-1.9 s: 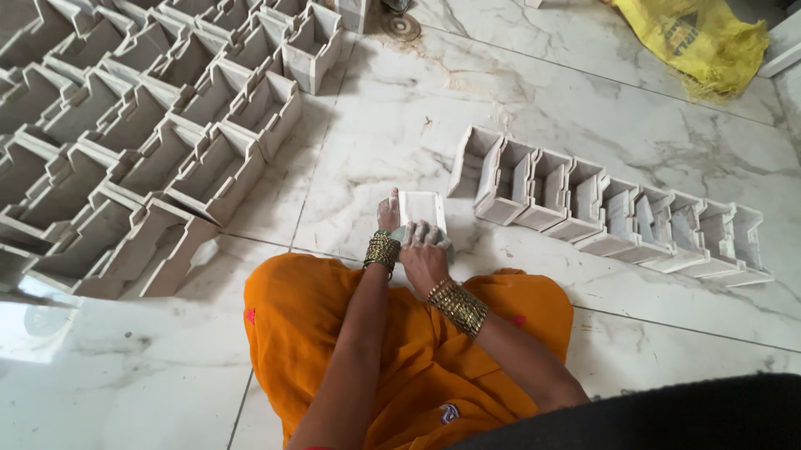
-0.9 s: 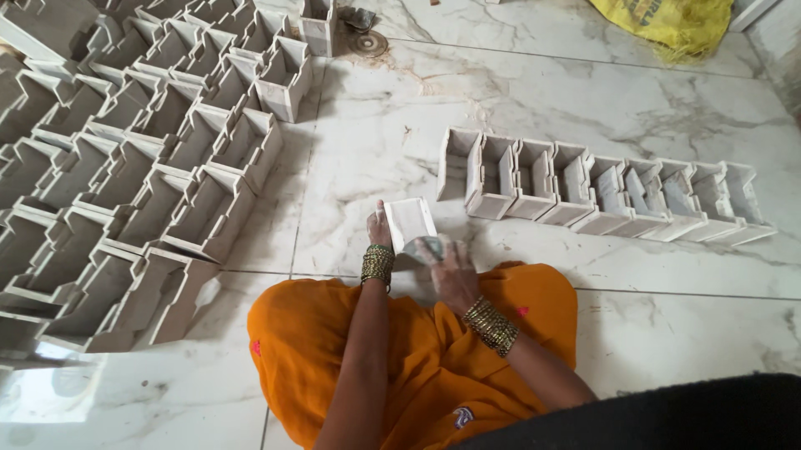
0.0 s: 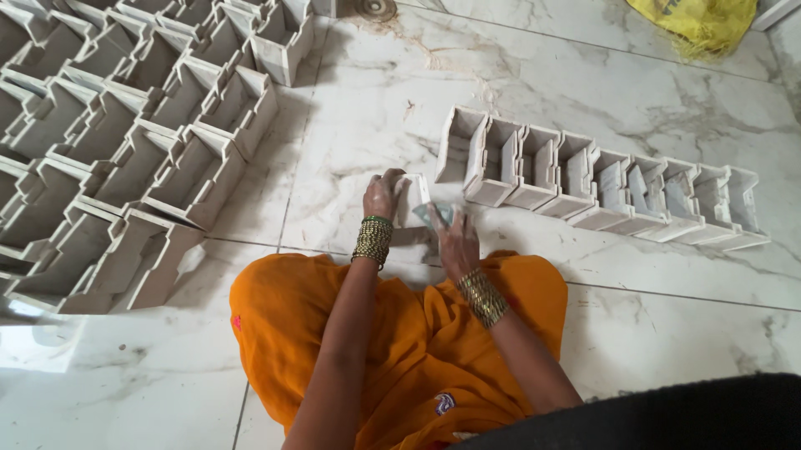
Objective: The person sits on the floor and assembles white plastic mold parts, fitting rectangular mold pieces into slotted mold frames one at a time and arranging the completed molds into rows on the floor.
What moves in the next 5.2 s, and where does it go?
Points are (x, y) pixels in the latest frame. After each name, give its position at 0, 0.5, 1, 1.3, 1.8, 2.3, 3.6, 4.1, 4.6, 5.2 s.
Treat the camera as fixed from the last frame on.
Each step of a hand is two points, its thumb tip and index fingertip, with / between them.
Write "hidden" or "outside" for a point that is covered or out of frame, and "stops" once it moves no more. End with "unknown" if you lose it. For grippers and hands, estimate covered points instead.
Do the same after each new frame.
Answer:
grey-green sandpaper piece: (434, 215) (435, 230) (441, 197) (443, 239) (471, 223) (464, 222) (471, 212) (466, 214) stops
white U-shaped mold half: (411, 206) (412, 204) (410, 199) (409, 199) (395, 199) (371, 180) (456, 164) stops
white U-shaped mold half: (235, 121) (235, 121) (235, 121) (235, 121) (235, 121) (235, 121) (235, 121) (235, 121) (234, 114) (386, 194)
white U-shaped mold half: (252, 98) (252, 98) (252, 98) (252, 98) (252, 98) (252, 98) (252, 98) (252, 98) (248, 90) (387, 167)
left hand: (408, 174)/(402, 166) (409, 169)/(405, 166) (403, 165)/(402, 159) (398, 164)/(400, 151) (401, 174)/(395, 165) (384, 193)/(394, 185) (450, 168)/(467, 157) (372, 150)/(366, 102) (253, 114)/(242, 103) (417, 211)/(393, 200)
right hand: (447, 221)/(425, 191) (451, 237)/(428, 210) (440, 200)/(421, 170) (452, 245)/(446, 213) (468, 221)/(469, 195) (462, 226)/(463, 198) (467, 212)/(473, 195) (462, 216)/(466, 201) (459, 229)/(459, 210) (454, 215)/(453, 207)

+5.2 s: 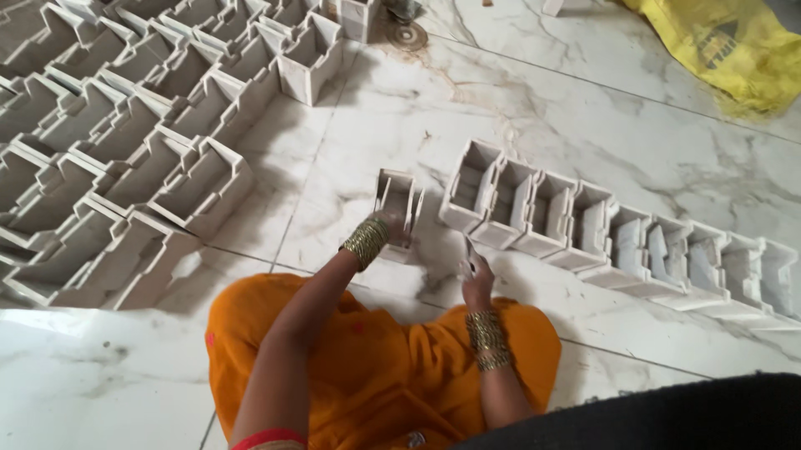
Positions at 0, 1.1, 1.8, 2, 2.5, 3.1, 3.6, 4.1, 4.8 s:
grey-green sandpaper piece: (469, 254) (441, 253) (431, 251) (429, 225) (433, 250) (432, 257) (435, 253) (441, 238) (449, 226)
white U-shaped mold half: (394, 222) (407, 249) (404, 245) (404, 247) (404, 246) (410, 244) (414, 233) (404, 240) (414, 235)
white U-shaped mold half: (398, 196) (330, 205) stops
left hand: (425, 242)/(402, 228) (422, 233)/(412, 207) (410, 195)/(402, 197) (411, 194)/(404, 196) (415, 196)/(410, 199) (420, 199)/(417, 203) (399, 188)/(390, 190) (415, 230)/(415, 214) (405, 218)/(419, 213)
right hand: (461, 252)/(462, 243) (448, 256)/(446, 228) (442, 256)/(420, 230) (441, 228)/(422, 200) (451, 256)/(423, 228) (449, 265)/(422, 237) (456, 256)/(426, 231) (450, 250)/(438, 216) (458, 230)/(448, 195)

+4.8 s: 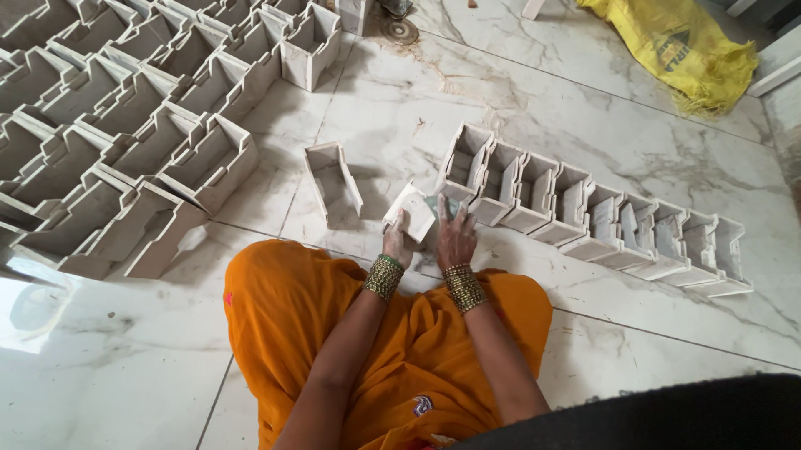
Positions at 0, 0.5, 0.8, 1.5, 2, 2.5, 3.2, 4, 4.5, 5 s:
grey-green sandpaper piece: (442, 206) (456, 213) (467, 225) (435, 231) (466, 227) (466, 225) (463, 224) (457, 229) (451, 233) (447, 223)
white U-shaped mold half: (411, 212) (413, 214) (404, 189) (408, 191) (393, 187) (392, 182) (396, 158) (423, 158) (426, 155) (430, 166)
left hand: (401, 199)/(413, 196) (405, 202)/(406, 204) (431, 222)/(414, 226) (424, 234)/(424, 228) (399, 220)/(411, 214) (395, 199)/(403, 204) (425, 143)/(419, 131) (410, 159)/(411, 127) (416, 158)/(416, 130) (422, 177)/(418, 142)
right hand: (450, 210)/(441, 176) (464, 224)/(457, 189) (469, 233)/(472, 201) (447, 235)/(439, 205) (468, 244)/(473, 208) (466, 236)/(473, 205) (460, 224)/(467, 208) (453, 235)/(453, 223) (447, 241)/(449, 227) (444, 234)/(445, 219)

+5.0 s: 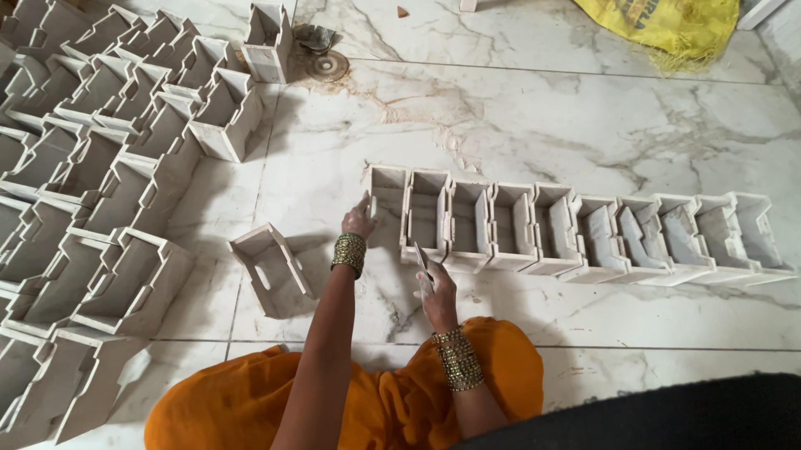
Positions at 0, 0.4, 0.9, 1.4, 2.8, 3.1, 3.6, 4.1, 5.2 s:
grey-green sandpaper piece: (422, 259) (439, 255) (446, 255) (440, 254) (425, 260) (425, 261) (385, 281) (379, 291) (384, 299)
white U-shaped mold half: (425, 233) (440, 241) stops
white U-shaped mold half: (387, 204) (400, 213) stops
white U-shaped mold half: (272, 267) (272, 267) (272, 267) (272, 267) (341, 273) (332, 291) (345, 290) (343, 290) (352, 285)
left hand: (385, 214)/(373, 176) (399, 226)/(382, 179) (389, 234)/(388, 186) (402, 222)/(387, 179) (384, 270)/(366, 255) (360, 248)/(349, 239) (313, 231)/(336, 246) (341, 230)/(351, 226) (357, 233)/(341, 210)
right hand: (421, 273)/(419, 255) (434, 263)/(438, 255) (441, 262)/(440, 253) (436, 257)/(439, 252) (419, 259)/(422, 245) (420, 259)/(423, 243) (398, 287)/(373, 264) (399, 297)/(364, 276) (400, 296)/(364, 276)

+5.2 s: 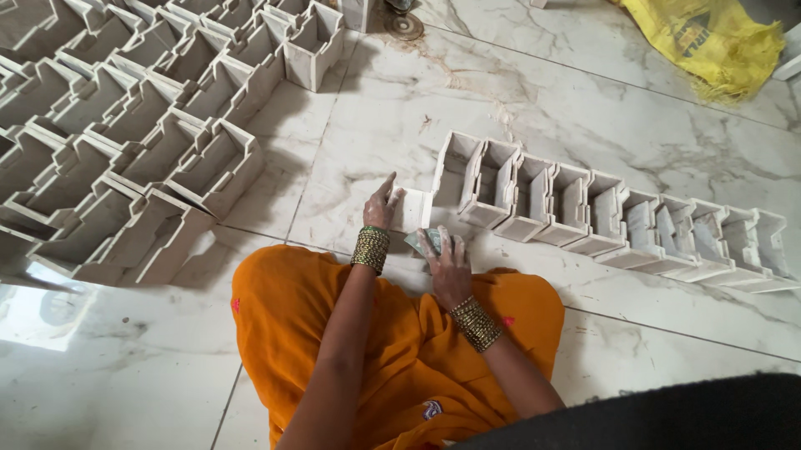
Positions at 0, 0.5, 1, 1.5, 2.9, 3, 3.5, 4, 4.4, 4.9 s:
grey-green sandpaper piece: (425, 240) (437, 217) (420, 241) (429, 213) (462, 230) (462, 231) (459, 235) (450, 238) (439, 245) (440, 246)
white U-shaped mold half: (411, 212) (412, 212) (408, 213) (409, 216) (444, 198) (446, 196) (452, 184) stops
white U-shaped mold half: (229, 151) (229, 151) (229, 151) (229, 151) (229, 151) (229, 151) (229, 151) (229, 151) (222, 152) (250, 156)
left hand: (409, 180)/(397, 158) (406, 176)/(401, 157) (378, 177)/(395, 171) (381, 178)/(395, 174) (433, 222)/(436, 181) (430, 213)/(434, 165) (435, 196)/(440, 152) (428, 210)/(434, 162) (259, 148)/(244, 116) (289, 165)/(252, 159)
right hand: (439, 241)/(413, 215) (445, 222)/(422, 189) (426, 247)/(408, 224) (433, 229)/(409, 195) (452, 233)/(457, 217) (453, 235)/(459, 218) (453, 240)/(457, 223) (443, 243)/(445, 224) (434, 247)/(434, 229) (434, 249)/(435, 231)

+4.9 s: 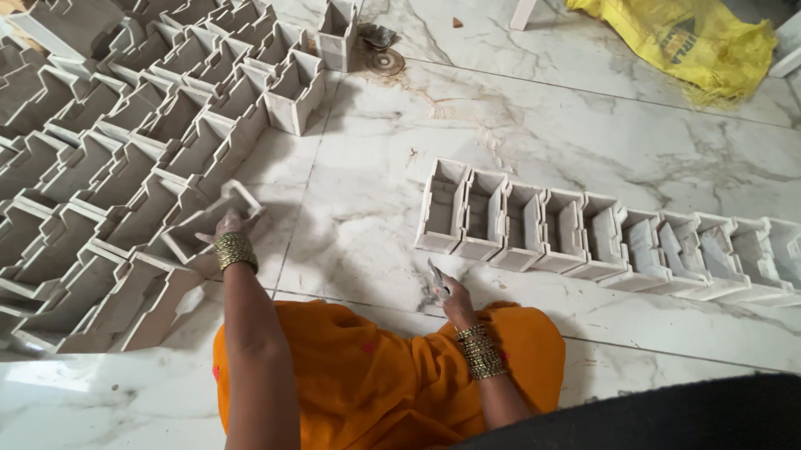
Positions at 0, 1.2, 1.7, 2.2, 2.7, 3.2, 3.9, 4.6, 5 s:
grey-green sandpaper piece: (437, 278) (443, 272) (415, 276) (411, 283) (413, 257) (434, 283) (411, 246) (412, 235) (405, 266)
white U-shaped mold half: (235, 206) (374, 255) (386, 266) (383, 266) (388, 267) (368, 238) (382, 234) (387, 239) (380, 238)
white U-shaped mold half: (192, 238) (238, 243) stops
left hand: (278, 209)/(242, 205) (379, 205)/(372, 212) (385, 219)/(378, 226) (395, 214)/(381, 232) (405, 220)/(388, 238) (353, 220)/(351, 218) (375, 227)/(378, 227) (381, 229)/(382, 226) (365, 228)/(366, 227)
right hand: (432, 281)/(431, 262) (441, 272)/(439, 249) (432, 291)/(405, 264) (423, 295)/(399, 268) (425, 262)/(394, 236) (452, 301)/(427, 272) (423, 245)/(394, 213) (426, 237)/(406, 201) (420, 275)/(394, 246)

